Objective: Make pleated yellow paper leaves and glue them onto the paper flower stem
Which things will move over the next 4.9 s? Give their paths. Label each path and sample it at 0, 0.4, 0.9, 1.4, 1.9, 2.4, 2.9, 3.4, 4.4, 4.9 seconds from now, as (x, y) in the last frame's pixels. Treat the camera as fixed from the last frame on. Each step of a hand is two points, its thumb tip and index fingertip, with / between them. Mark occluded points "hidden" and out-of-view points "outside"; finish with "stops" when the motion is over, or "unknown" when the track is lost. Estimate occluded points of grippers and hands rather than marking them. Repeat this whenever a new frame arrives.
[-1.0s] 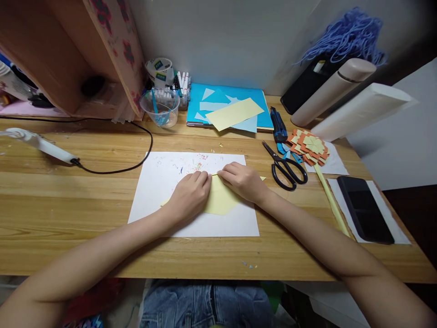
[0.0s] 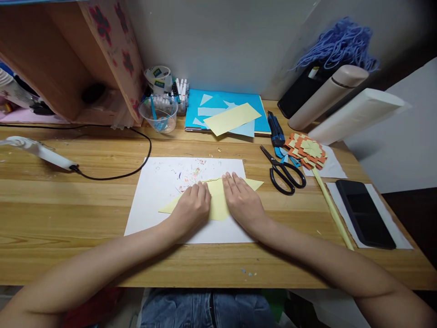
yellow diamond-shaped paper leaf: (216, 197) (213, 196) (212, 199) (217, 164) (212, 169) stops
left hand: (204, 194)/(206, 185) (207, 179)/(203, 179) (206, 181)/(207, 182) (209, 189)/(218, 186) (212, 188)/(207, 189) (213, 187)/(210, 187) (211, 185)/(209, 186) (211, 184)/(202, 186) (204, 183)/(198, 180) (199, 185)/(198, 180)
right hand: (230, 190)/(222, 177) (232, 190)/(220, 176) (218, 183)/(214, 177) (233, 185)/(222, 185) (222, 186)/(220, 188) (221, 186)/(219, 187) (221, 185)/(219, 186) (220, 183)/(224, 184) (230, 181)/(235, 179) (232, 181)/(236, 180)

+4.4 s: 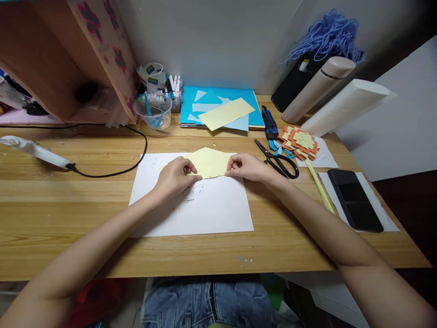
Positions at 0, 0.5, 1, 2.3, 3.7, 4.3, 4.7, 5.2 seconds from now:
yellow diamond-shaped paper leaf: (208, 163) (209, 163) (207, 162) (214, 202) (212, 193) stops
left hand: (201, 177)/(194, 174) (195, 179)/(194, 175) (191, 180)/(193, 175) (212, 179)/(210, 186) (199, 187)/(200, 186) (195, 191)/(198, 180) (193, 181)/(195, 185) (203, 178)/(203, 178)
right hand: (226, 174)/(230, 172) (228, 174)/(231, 173) (214, 179)/(209, 182) (224, 175)/(218, 179) (219, 178)/(218, 181) (236, 180)/(230, 183) (239, 180)/(233, 184) (232, 174)/(231, 176)

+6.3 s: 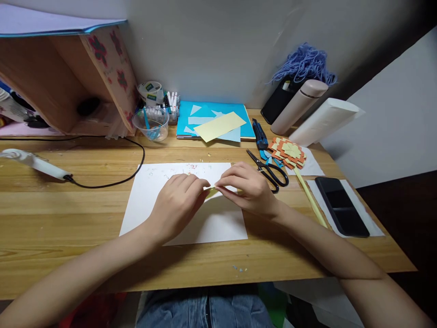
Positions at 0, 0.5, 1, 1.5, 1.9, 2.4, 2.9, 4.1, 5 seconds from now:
yellow diamond-shaped paper leaf: (211, 192) (205, 178) (203, 178) (203, 179) (203, 179) (205, 180) (203, 180) (196, 181) (208, 190)
left hand: (204, 191)/(205, 192) (204, 191)/(203, 193) (202, 192)/(197, 195) (199, 192)/(190, 194) (198, 193)/(190, 191) (194, 194)/(186, 193) (183, 197)/(174, 197) (178, 198)/(173, 193) (203, 187)/(202, 185)
right hand: (220, 186)/(217, 188) (212, 190)/(211, 192) (211, 190)/(212, 192) (215, 189)/(219, 190) (224, 188)/(229, 189) (231, 187)/(236, 186) (231, 188)/(236, 185) (208, 194)/(210, 195) (217, 186)/(214, 186)

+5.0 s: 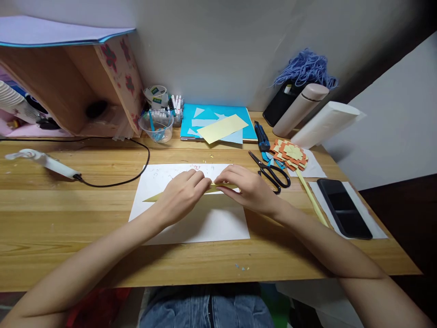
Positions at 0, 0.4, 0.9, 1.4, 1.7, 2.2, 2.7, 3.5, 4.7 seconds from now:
yellow diamond-shaped paper leaf: (212, 190) (212, 188) (209, 199) stops
left hand: (207, 186)/(206, 185) (210, 189)/(203, 189) (204, 188)/(201, 195) (197, 185)/(198, 188) (191, 186)/(192, 192) (193, 194)/(194, 198) (194, 201)/(195, 188) (187, 199)/(190, 186) (183, 199)/(189, 183)
right hand: (221, 186)/(217, 185) (221, 188)/(215, 189) (218, 185)/(215, 189) (215, 184)/(212, 186) (215, 186)/(211, 188) (216, 188)/(212, 189) (216, 189)/(212, 189) (230, 190)/(222, 187) (230, 181)/(223, 177)

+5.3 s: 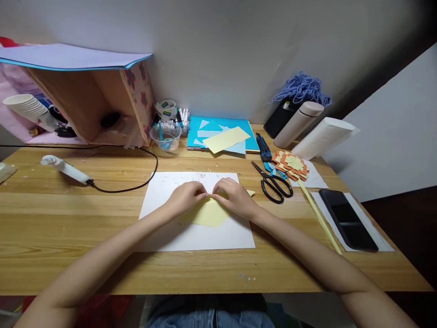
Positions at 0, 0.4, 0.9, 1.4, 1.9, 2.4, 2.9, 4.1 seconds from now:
yellow diamond-shaped paper leaf: (210, 210) (211, 212) (217, 193) (210, 185) (209, 186) (209, 186) (212, 186) (217, 188)
left hand: (209, 194)/(206, 197) (211, 196)/(208, 198) (212, 191)/(212, 192) (210, 196)/(205, 198) (209, 195)/(198, 199) (206, 197)/(193, 200) (203, 199)/(190, 201) (211, 201)/(211, 198)
right hand: (214, 196)/(215, 196) (216, 196)/(216, 196) (222, 191)/(219, 193) (216, 197)/(216, 199) (215, 196)/(219, 196) (220, 197)/(228, 192) (232, 195)/(241, 190) (234, 196)/(233, 197)

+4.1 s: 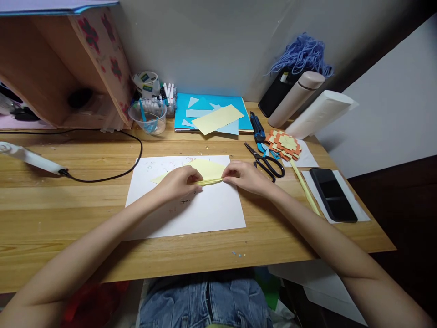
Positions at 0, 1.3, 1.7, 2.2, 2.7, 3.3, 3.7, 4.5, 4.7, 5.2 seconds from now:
yellow diamond-shaped paper leaf: (208, 172) (207, 171) (207, 171) (210, 173) (211, 173) (208, 170) (203, 174) (199, 175) stops
left hand: (201, 186)/(201, 183) (207, 183)/(206, 185) (208, 183)/(206, 185) (207, 180)/(203, 184) (207, 182)/(197, 183) (209, 182)/(197, 185) (199, 179)/(194, 184) (192, 187)/(187, 188) (188, 189)/(184, 189) (183, 186)/(180, 188)
right hand: (225, 179)/(224, 180) (234, 180)/(233, 182) (231, 181)/(230, 183) (231, 178)/(235, 182) (235, 181)/(249, 176) (217, 184)/(213, 185) (214, 184)/(210, 186) stops

